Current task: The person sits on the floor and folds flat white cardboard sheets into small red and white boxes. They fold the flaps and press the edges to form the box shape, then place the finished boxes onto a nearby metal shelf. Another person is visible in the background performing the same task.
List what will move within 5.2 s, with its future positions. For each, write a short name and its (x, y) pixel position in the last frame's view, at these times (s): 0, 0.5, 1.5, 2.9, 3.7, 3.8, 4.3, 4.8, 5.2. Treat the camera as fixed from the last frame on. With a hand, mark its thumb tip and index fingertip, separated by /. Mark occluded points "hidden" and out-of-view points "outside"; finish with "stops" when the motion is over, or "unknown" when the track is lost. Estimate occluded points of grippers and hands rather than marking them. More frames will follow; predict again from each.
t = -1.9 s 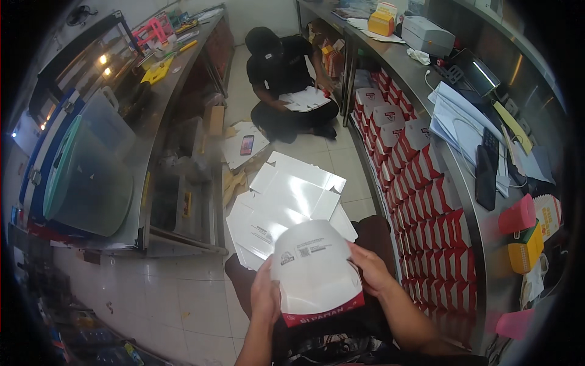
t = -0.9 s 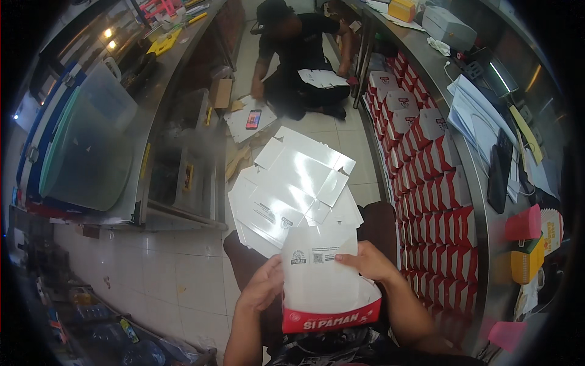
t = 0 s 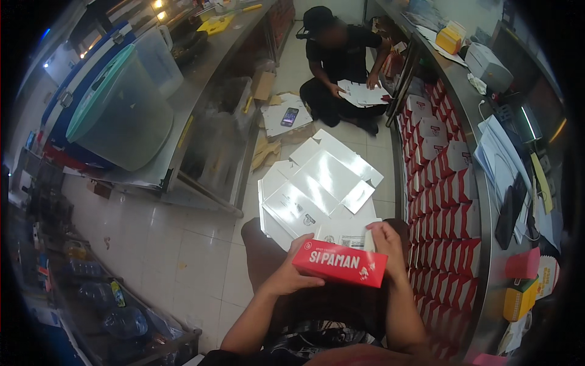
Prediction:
red and white folded box: (340, 256) (323, 238) (327, 236) (310, 246) (378, 184) (392, 158) (437, 138) (433, 146) (433, 146)
left hand: (322, 284)/(311, 237) (296, 241)/(305, 235) (300, 244)/(290, 214) (298, 246)/(295, 223) (370, 181)/(359, 167) (386, 162)/(376, 152) (453, 144)/(446, 135) (452, 156)/(445, 147) (336, 243)/(338, 214)
right hand: (376, 228)/(371, 222) (361, 236)/(369, 215) (365, 230)/(359, 219) (345, 263)/(353, 231) (376, 240)/(402, 225) (377, 240)/(400, 228) (378, 237)/(400, 224) stops

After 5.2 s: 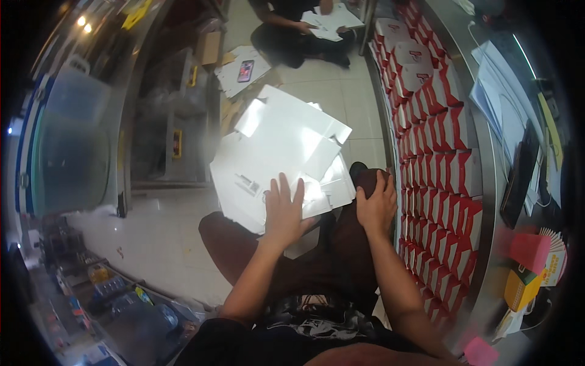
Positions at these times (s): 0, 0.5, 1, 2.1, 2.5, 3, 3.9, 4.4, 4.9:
bunch of flat cardboard sheets: (282, 151) (279, 167) (271, 185) (288, 184) (285, 195) (279, 196) (288, 168) (292, 200) (278, 194)
stack of flat white cardboard sheets: (292, 174) (292, 174) (292, 174) (284, 189) (279, 199) (278, 193) (279, 203) stops
left hand: (310, 212)/(303, 179) (293, 209)/(291, 199) (274, 239)/(275, 227) (237, 218)/(230, 215) (235, 224)/(232, 215) (234, 224)/(225, 205) (238, 212)/(236, 199) (275, 241)/(275, 208) (243, 231)/(262, 208)
right hand: (361, 189)/(383, 172) (364, 185)/(384, 167) (365, 186)/(383, 167) (332, 176)/(336, 166) (322, 188)/(320, 174) (331, 184)/(339, 166) (334, 180)/(334, 173) (328, 168)/(322, 147) (317, 193)/(313, 164)

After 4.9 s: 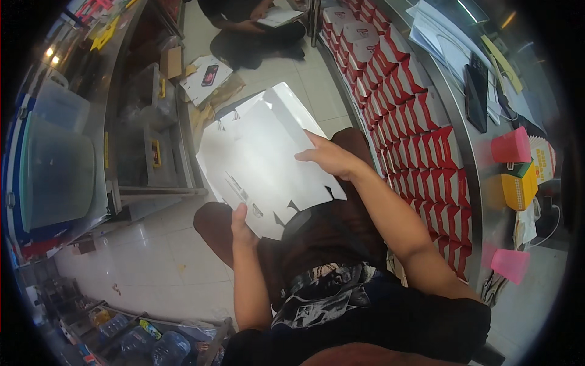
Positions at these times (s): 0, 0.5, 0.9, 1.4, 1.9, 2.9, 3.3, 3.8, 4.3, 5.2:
bunch of flat cardboard sheets: (265, 165) (265, 159) (260, 153) (259, 156) (262, 152) (263, 142) (271, 152) (254, 133) (253, 132) (274, 170)
left hand: (238, 205)/(251, 184) (226, 184)/(224, 172) (218, 181)/(210, 170) (217, 185)/(213, 179) (217, 184)/(214, 179) (200, 193)/(188, 183) (219, 191)/(211, 182) (201, 178)/(208, 165) (218, 190)/(212, 180) (211, 216)/(196, 196)
right hand: (301, 152)/(292, 130) (308, 137)/(309, 126) (303, 132)/(310, 116) (301, 131)/(308, 119) (296, 123)/(303, 111) (322, 140)/(318, 129) (318, 139)/(318, 125) (308, 120)/(303, 106) (306, 127)/(303, 113) (323, 152)/(317, 136)

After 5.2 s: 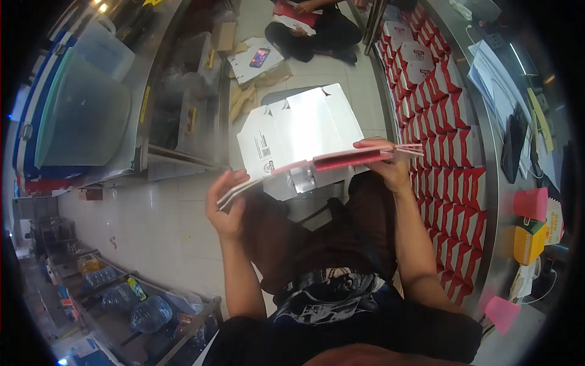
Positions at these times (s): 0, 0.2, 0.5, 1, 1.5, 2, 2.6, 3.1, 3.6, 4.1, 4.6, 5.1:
bunch of flat cardboard sheets: (315, 167) (316, 167) (320, 180) (315, 152) (323, 165) (379, 194) (393, 202) (390, 206) (384, 202) (379, 202) (386, 199) (401, 182)
left hand: (243, 197)/(231, 173) (243, 199)/(230, 180) (252, 203)/(243, 187) (252, 184)/(251, 176) (291, 216)/(294, 186) (358, 241)/(375, 209) (377, 220)/(387, 199) (375, 221)/(388, 197) (360, 212)/(377, 199) (353, 210)/(370, 200) (357, 197)/(372, 189) (371, 200)/(345, 157)
right hand: (365, 161)/(362, 144) (370, 162)/(367, 144) (371, 168)/(367, 155) (363, 150)/(363, 143) (372, 138)/(373, 127) (385, 156)/(380, 146) (414, 184)/(417, 165) (406, 186)/(403, 178) (409, 186)/(413, 176) (410, 186)/(411, 171) (414, 189)/(413, 182) (425, 210)/(423, 181)

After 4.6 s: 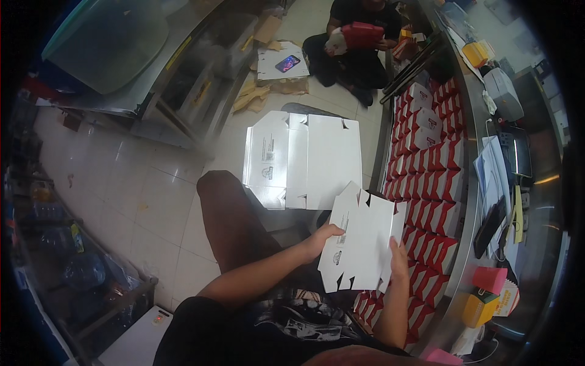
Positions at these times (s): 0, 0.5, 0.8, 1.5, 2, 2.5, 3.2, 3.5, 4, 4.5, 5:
bunch of flat cardboard sheets: (361, 240) (394, 232) (398, 233) (394, 237) (379, 228) (383, 241) (361, 227) (332, 221) (345, 193) (346, 157) (334, 129)
left hand: (341, 231)/(354, 227) (359, 238)/(345, 191) (342, 218)/(343, 192) (345, 222)/(342, 200) (320, 224)/(338, 218) (325, 212)/(327, 193) (308, 201)/(319, 197) (281, 198)/(302, 195) (306, 203)/(333, 199) (312, 179)/(321, 177) (290, 170)/(308, 171)
right hand: (387, 239)/(387, 232) (401, 260)/(404, 235) (393, 265)/(394, 230) (378, 266)/(378, 233) (368, 246)/(370, 227) (353, 265)/(346, 247) (357, 242)/(355, 226) (364, 230)/(363, 214) (345, 219)/(364, 190) (336, 211)/(342, 189) (354, 179)/(357, 169)

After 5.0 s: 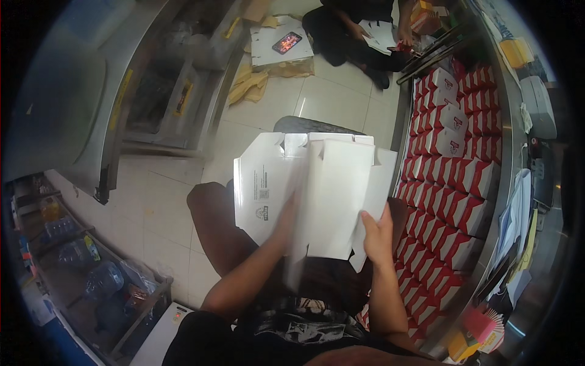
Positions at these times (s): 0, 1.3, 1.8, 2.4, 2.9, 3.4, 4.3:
bunch of flat cardboard sheets: (338, 206) (314, 272) (357, 331) stops
red and white cardboard sheet: hidden (322, 201) (320, 213) (335, 253) (257, 296) (271, 275) (286, 271)
left hand: (290, 196)/(312, 194) (261, 206)/(254, 190) (257, 214)/(247, 190) (257, 291)/(281, 247) (239, 278)/(246, 255) (260, 268)/(272, 247) (291, 275)/(296, 251)
right hand: (363, 212)/(368, 198) (382, 183)/(385, 174) (384, 199)/(388, 179) (361, 290)/(365, 286) (329, 326)/(337, 307) (311, 306)/(313, 301) (316, 303)/(321, 292)

